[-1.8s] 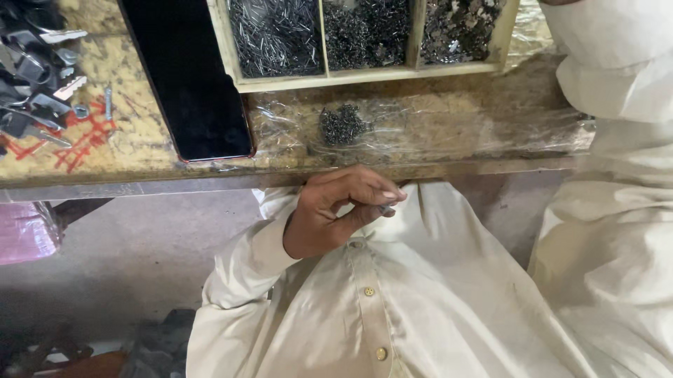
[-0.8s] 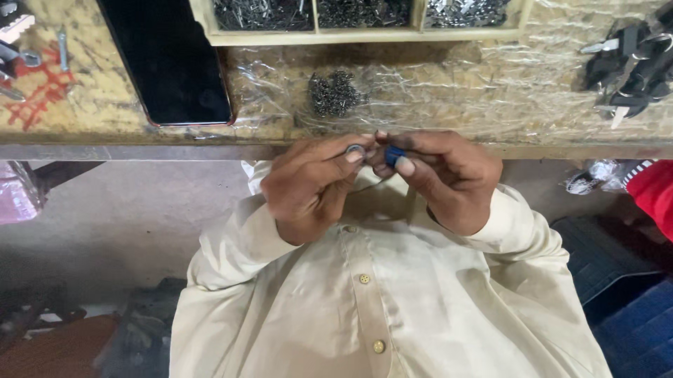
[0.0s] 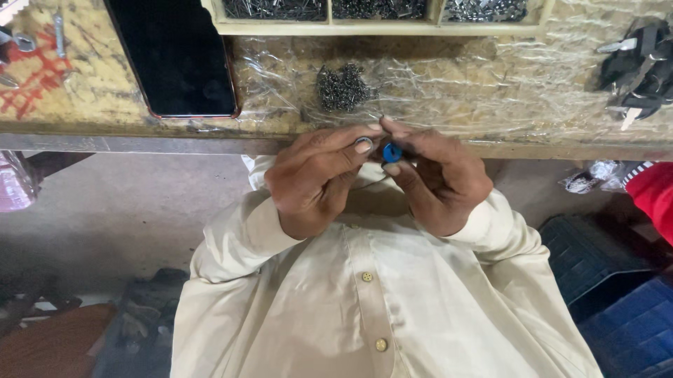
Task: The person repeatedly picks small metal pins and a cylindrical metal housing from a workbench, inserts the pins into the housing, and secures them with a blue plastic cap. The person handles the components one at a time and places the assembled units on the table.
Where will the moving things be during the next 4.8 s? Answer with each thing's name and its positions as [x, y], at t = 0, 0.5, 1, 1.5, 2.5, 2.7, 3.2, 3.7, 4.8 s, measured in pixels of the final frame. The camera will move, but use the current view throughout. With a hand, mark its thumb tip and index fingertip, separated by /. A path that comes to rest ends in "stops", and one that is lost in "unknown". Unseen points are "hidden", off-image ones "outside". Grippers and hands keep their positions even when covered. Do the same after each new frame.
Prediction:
blue-capped lock cylinder: [392, 152] [367, 177] [374, 182] [380, 186] [383, 172] hidden hidden hidden hidden
black-headed keys on ring: hidden hidden hidden [647, 77] [413, 171] [411, 189] hidden hidden hidden
left hand: [361, 159]/[364, 153] [352, 182]/[372, 153] [378, 186]/[387, 168] [386, 192]/[393, 176] [366, 172]/[386, 152] [390, 193]/[403, 178] [398, 196]/[396, 158] [394, 216]/[397, 202] [364, 177]/[368, 172]
right hand: [396, 168]/[406, 144] [379, 190]/[383, 176] [544, 119]/[592, 67] [659, 105]/outside [437, 169]/[433, 165] [423, 182]/[419, 168] [531, 28]/[515, 15] [421, 207]/[427, 212] [422, 184]/[424, 177]

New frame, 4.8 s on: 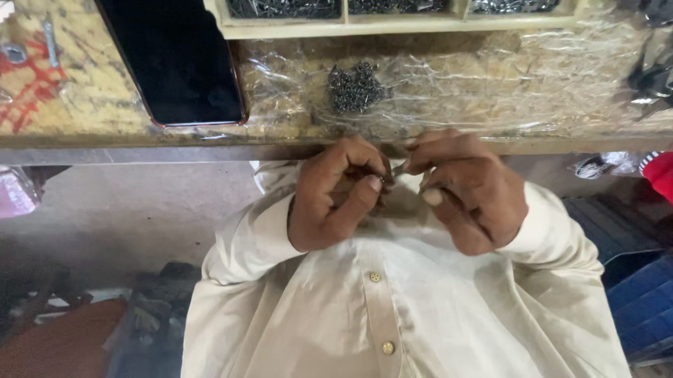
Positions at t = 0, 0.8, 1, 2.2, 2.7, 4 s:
small metal lock plate: [381, 181] [405, 170] [401, 170] [398, 167] [386, 166] [407, 170]
left hand: [373, 179]/[376, 174] [396, 173]/[396, 170] [398, 173]/[396, 164] [386, 173]/[386, 163] [377, 168]/[379, 160] [399, 175]/[402, 173]
right hand: [433, 185]/[435, 177] [425, 162]/[423, 160] [421, 161]/[424, 159] outside [419, 163]/[424, 158] [427, 171]/[430, 174]

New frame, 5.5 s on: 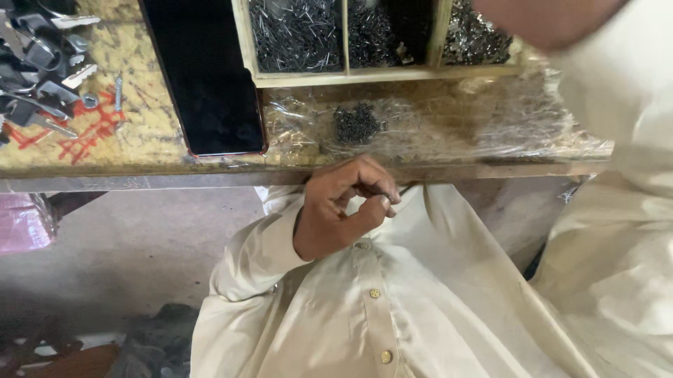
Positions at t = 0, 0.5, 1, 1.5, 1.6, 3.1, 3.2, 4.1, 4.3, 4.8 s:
blue-capped lock cylinder: hidden hidden hidden hidden hidden hidden [512, 33] [396, 203] [377, 201] [423, 225]
cylindrical metal housing: hidden [397, 195] [400, 209] [400, 225] [400, 224] [390, 228] [391, 217] hidden hidden hidden
small metal lock plate: [387, 197] [381, 217] [380, 208] [387, 218] [388, 217] hidden hidden hidden hidden hidden
left hand: [379, 201]/[383, 193] [372, 214]/[380, 211] [375, 212]/[376, 209] [379, 228]/[376, 224] [383, 226]/[381, 222] [385, 232]/[389, 225] [386, 223]/[395, 209] [382, 198]/[377, 190] [358, 206]/[370, 184] [421, 233]/[429, 225]

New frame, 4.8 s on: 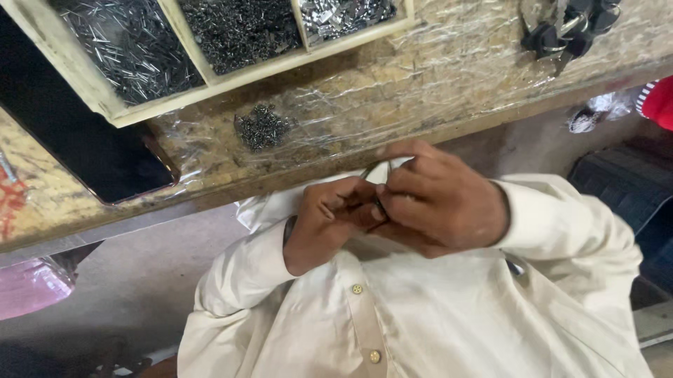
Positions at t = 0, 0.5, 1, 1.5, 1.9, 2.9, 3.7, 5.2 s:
blue-capped lock cylinder: [379, 208] [350, 204] [334, 201] [356, 197] hidden hidden hidden hidden
black-headed keys on ring: [557, 37] [575, 16] [377, 189] [382, 177] hidden hidden hidden hidden
small metal lock plate: hidden hidden hidden hidden hidden [344, 225] [326, 210] [326, 192]
left hand: [382, 215]/[391, 204] [351, 210]/[355, 189] [327, 209]/[320, 190] [353, 204]/[337, 183] [331, 215]/[278, 168] [340, 228]/[346, 224] [314, 218]/[322, 210] [325, 188]/[316, 178]
right hand: [384, 226]/[396, 205] [546, 61]/[552, 42] [372, 217]/[388, 172] [359, 192]/[355, 162] [448, 22]/[435, 8] [352, 226]/[356, 219] [330, 118]/[323, 108] [338, 186]/[334, 175]

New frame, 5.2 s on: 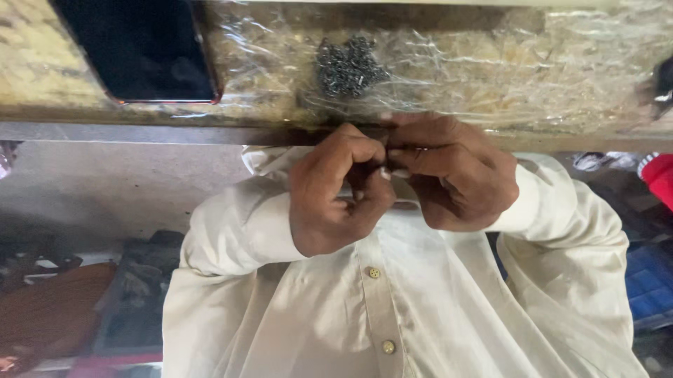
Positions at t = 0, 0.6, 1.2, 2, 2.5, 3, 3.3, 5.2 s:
small metal lock plate: [385, 168] [360, 165] [364, 150] [372, 156] [394, 171] stops
thin metal pin: hidden hidden hidden [401, 158] [403, 167] [415, 167] hidden hidden
left hand: [383, 163]/[380, 149] [354, 171]/[352, 162] [363, 160]/[362, 151] [364, 155]/[367, 145] [385, 171]/[385, 167] [383, 175]/[382, 169] [384, 178]/[387, 170] [385, 181]/[392, 175]
right hand: [396, 164]/[403, 153] outside outside [434, 168]/[442, 155] [419, 171]/[422, 171] [407, 178]/[423, 168] [409, 170]/[417, 165] unknown

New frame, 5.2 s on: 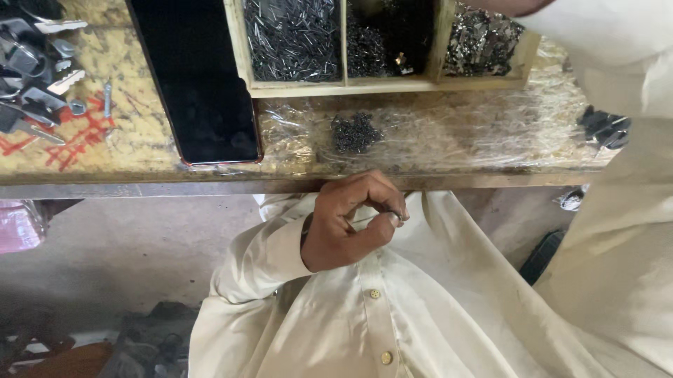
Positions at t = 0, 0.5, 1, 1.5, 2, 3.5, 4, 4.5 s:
cylindrical metal housing: hidden hidden [462, 12] [400, 211] [393, 217] [386, 235] [400, 225] [387, 217]
small metal lock plate: [394, 214] [387, 210] [377, 213] [374, 224] [389, 223] hidden hidden hidden
left hand: [388, 219]/[393, 213] [382, 213]/[387, 209] [375, 215]/[380, 211] [371, 224]/[375, 220] [377, 227]/[378, 222] [369, 234]/[379, 224] [393, 232]/[397, 223] [380, 221]/[379, 216]

